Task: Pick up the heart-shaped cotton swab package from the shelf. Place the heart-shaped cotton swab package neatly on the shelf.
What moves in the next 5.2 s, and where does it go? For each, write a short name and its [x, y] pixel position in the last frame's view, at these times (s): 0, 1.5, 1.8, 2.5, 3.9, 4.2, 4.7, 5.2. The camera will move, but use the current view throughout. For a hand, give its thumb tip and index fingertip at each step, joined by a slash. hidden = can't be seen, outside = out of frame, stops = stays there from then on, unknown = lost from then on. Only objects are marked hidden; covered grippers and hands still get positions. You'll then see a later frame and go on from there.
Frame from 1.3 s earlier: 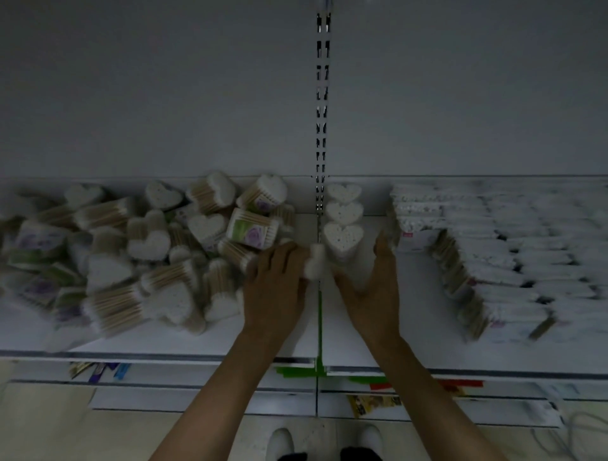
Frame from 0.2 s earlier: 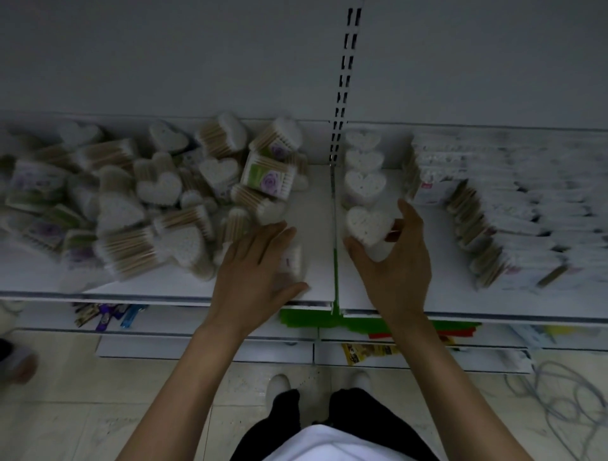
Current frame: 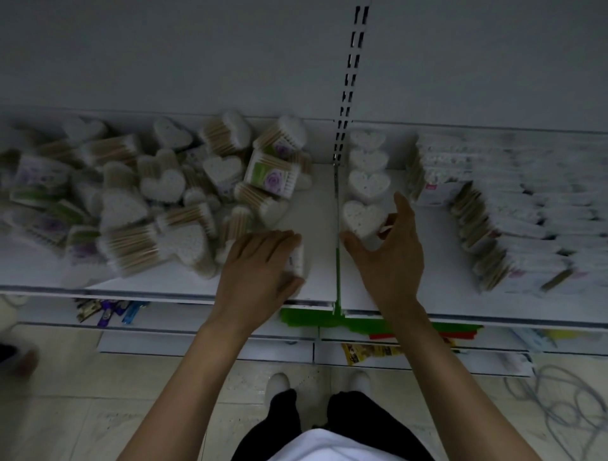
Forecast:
heart-shaped cotton swab package: [285, 259] [358, 250] [367, 245] [374, 243] stops
heart-shaped cotton swab package: [235, 228] [235, 228] [235, 228] [235, 228] [331, 296] [374, 284] [378, 280] [374, 282]
left hand: [301, 274]/[294, 236] [371, 271]/[335, 227] [377, 264]/[347, 222] [393, 278]/[328, 221] [323, 326]/[323, 270] [347, 329]/[347, 249] [352, 321]/[343, 248] [350, 299]/[344, 254]
right hand: [340, 233]/[397, 195] [372, 268]/[375, 236] [381, 262]/[383, 232] [420, 256]/[427, 218] [272, 313]/[333, 276] [349, 299]/[388, 280] [358, 294]/[396, 269] [356, 297]/[392, 271]

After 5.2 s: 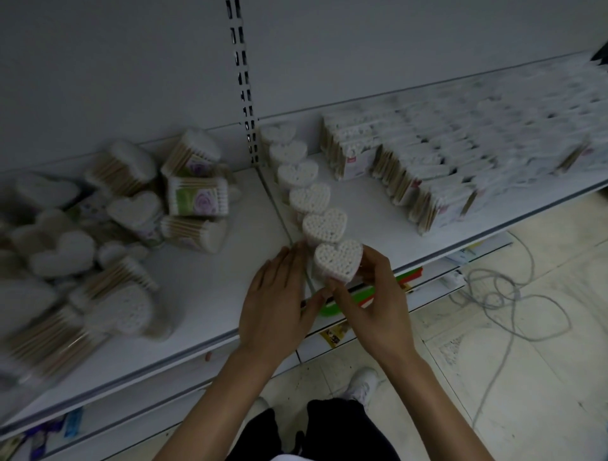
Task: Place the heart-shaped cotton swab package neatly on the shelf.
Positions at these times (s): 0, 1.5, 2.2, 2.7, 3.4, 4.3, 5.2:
heart-shaped cotton swab package: [192, 155] [192, 155] [192, 155] [192, 155] [193, 135] [234, 156] [234, 149]
heart-shaped cotton swab package: [198, 197] [198, 197] [198, 197] [198, 197] [210, 200] [187, 180] [203, 170]
left hand: [325, 289]/[301, 249] [244, 284]/[209, 237] [377, 275]/[303, 218] [383, 282]/[293, 229] [236, 219]/[190, 182] [237, 214]/[208, 171] [224, 164]/[181, 149]
right hand: [331, 284]/[352, 247] [205, 199]/[204, 178] [290, 210]/[276, 178] [282, 190]/[272, 173] [205, 149]/[195, 99] [238, 162]/[228, 137] [222, 172]/[199, 152]

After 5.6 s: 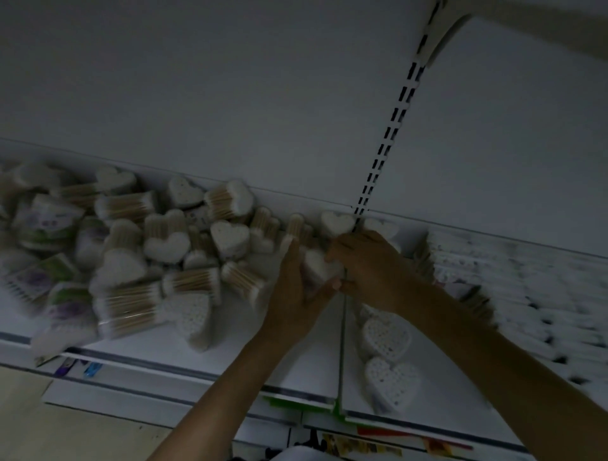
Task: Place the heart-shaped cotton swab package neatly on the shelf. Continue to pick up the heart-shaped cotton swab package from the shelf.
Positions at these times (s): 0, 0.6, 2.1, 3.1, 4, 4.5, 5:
heart-shaped cotton swab package: [321, 267] [334, 246] stops
heart-shaped cotton swab package: [296, 232] [296, 232] [305, 290] hidden [331, 267] stops
heart-shaped cotton swab package: [245, 282] [245, 282] [245, 282] [245, 282] [300, 306] [306, 323] [315, 304]
heart-shaped cotton swab package: [189, 317] [189, 317] [189, 317] [189, 317] [259, 309] [257, 301] [260, 303]
left hand: [340, 278]/[303, 236] [331, 316]/[304, 279] [326, 321]/[299, 302] [277, 325]/[254, 310] [272, 333]/[242, 271] [263, 320]/[241, 271] [262, 326]/[250, 278]
right hand: [334, 290]/[328, 259] [343, 264]/[346, 243] [301, 306]/[308, 289] [293, 278]/[294, 249] [273, 329]/[300, 316] [285, 328]/[316, 303] [313, 323]/[321, 298]

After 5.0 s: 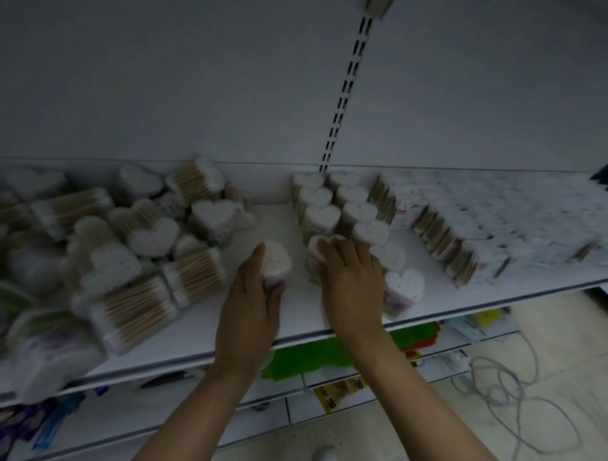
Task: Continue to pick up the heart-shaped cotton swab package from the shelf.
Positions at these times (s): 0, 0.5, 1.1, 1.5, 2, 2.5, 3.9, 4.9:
heart-shaped cotton swab package: [320, 252] [319, 245] [329, 240] stops
heart-shaped cotton swab package: [274, 264] [278, 269] [304, 285] [335, 273] [333, 269] [341, 264] stops
heart-shaped cotton swab package: [103, 259] [103, 259] [103, 259] [103, 259] [103, 259] [103, 259] [289, 338] [359, 309]
heart-shaped cotton swab package: [52, 352] [52, 352] [52, 352] [52, 352] [52, 352] [52, 352] [221, 317] [263, 284]
left hand: [283, 283]/[261, 242] [291, 291]/[258, 243] [308, 308]/[291, 256] [324, 317]/[287, 255] [309, 301]/[284, 270] [176, 352]/[168, 341] [253, 320]/[228, 297] [250, 319]/[269, 269]
right hand: [328, 265]/[325, 244] [327, 260]/[325, 237] [307, 302]/[301, 277] [343, 289]/[343, 268] [328, 279]/[338, 252] [197, 292]/[186, 273] [251, 344]/[298, 288] [334, 312]/[375, 283]

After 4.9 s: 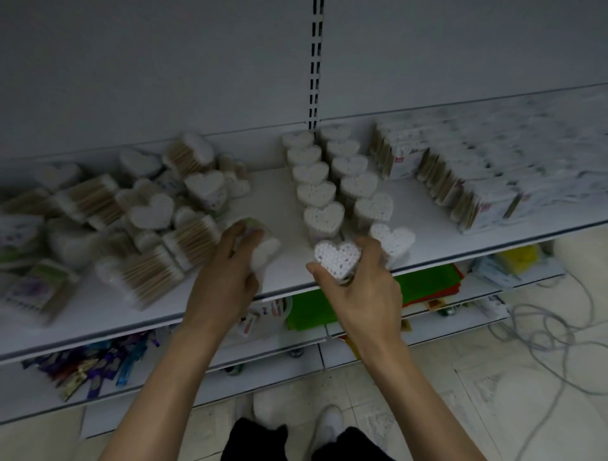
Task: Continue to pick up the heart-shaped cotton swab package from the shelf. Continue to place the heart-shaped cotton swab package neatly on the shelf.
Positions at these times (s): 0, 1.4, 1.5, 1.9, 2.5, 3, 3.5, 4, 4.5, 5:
heart-shaped cotton swab package: [391, 243] [378, 242] stops
heart-shaped cotton swab package: [337, 260] [342, 246] [343, 246] [335, 248] stops
heart-shaped cotton swab package: [255, 245] [259, 239] [259, 239] [270, 256] [252, 234] [257, 163] [260, 158] [264, 153] stops
heart-shaped cotton swab package: [193, 241] [193, 241] [193, 241] [193, 241] [193, 241] [193, 241] [193, 241] [193, 238] [230, 251] [254, 218]
left hand: [247, 277]/[258, 231] [343, 267]/[343, 230] [343, 268]/[344, 228] [281, 273]/[280, 219] [259, 246]/[243, 229] [267, 256]/[257, 236] [268, 255]/[258, 239] [214, 281]/[172, 252] [244, 264]/[186, 210] [271, 254]/[225, 210]
right hand: [311, 264]/[356, 235] [363, 264]/[393, 226] [362, 266]/[401, 225] [354, 269]/[384, 233] [238, 239]/[250, 226] [253, 172]/[247, 142] [255, 159]/[259, 140] [154, 250]/[189, 215] [240, 231]/[216, 245] [255, 216]/[259, 209]

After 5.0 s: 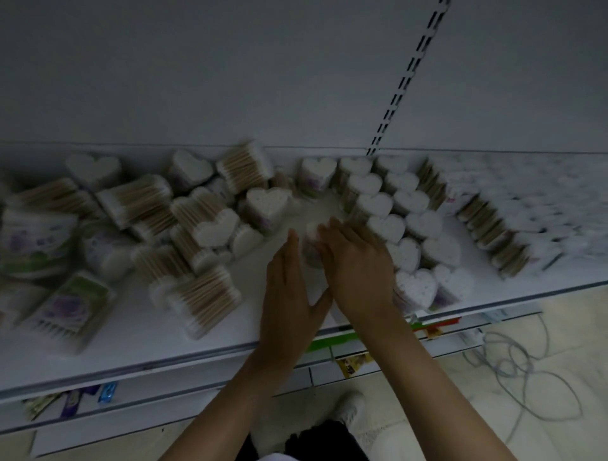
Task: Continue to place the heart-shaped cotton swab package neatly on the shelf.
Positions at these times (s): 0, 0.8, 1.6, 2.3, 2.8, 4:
heart-shaped cotton swab package: [317, 244] [320, 195] [327, 188] stops
heart-shaped cotton swab package: [266, 207] [266, 207] [270, 209] [334, 222] [335, 209] [337, 213]
left hand: [335, 286]/[292, 233] [321, 277]/[298, 239] [270, 260]/[257, 224] [333, 247]/[314, 217] [333, 250]/[315, 216] [197, 337]/[166, 303]
right hand: [323, 244]/[325, 236] [334, 221]/[332, 206] [251, 210]/[266, 200] [333, 259]/[328, 243] [334, 247]/[327, 235] [212, 294]/[224, 288]

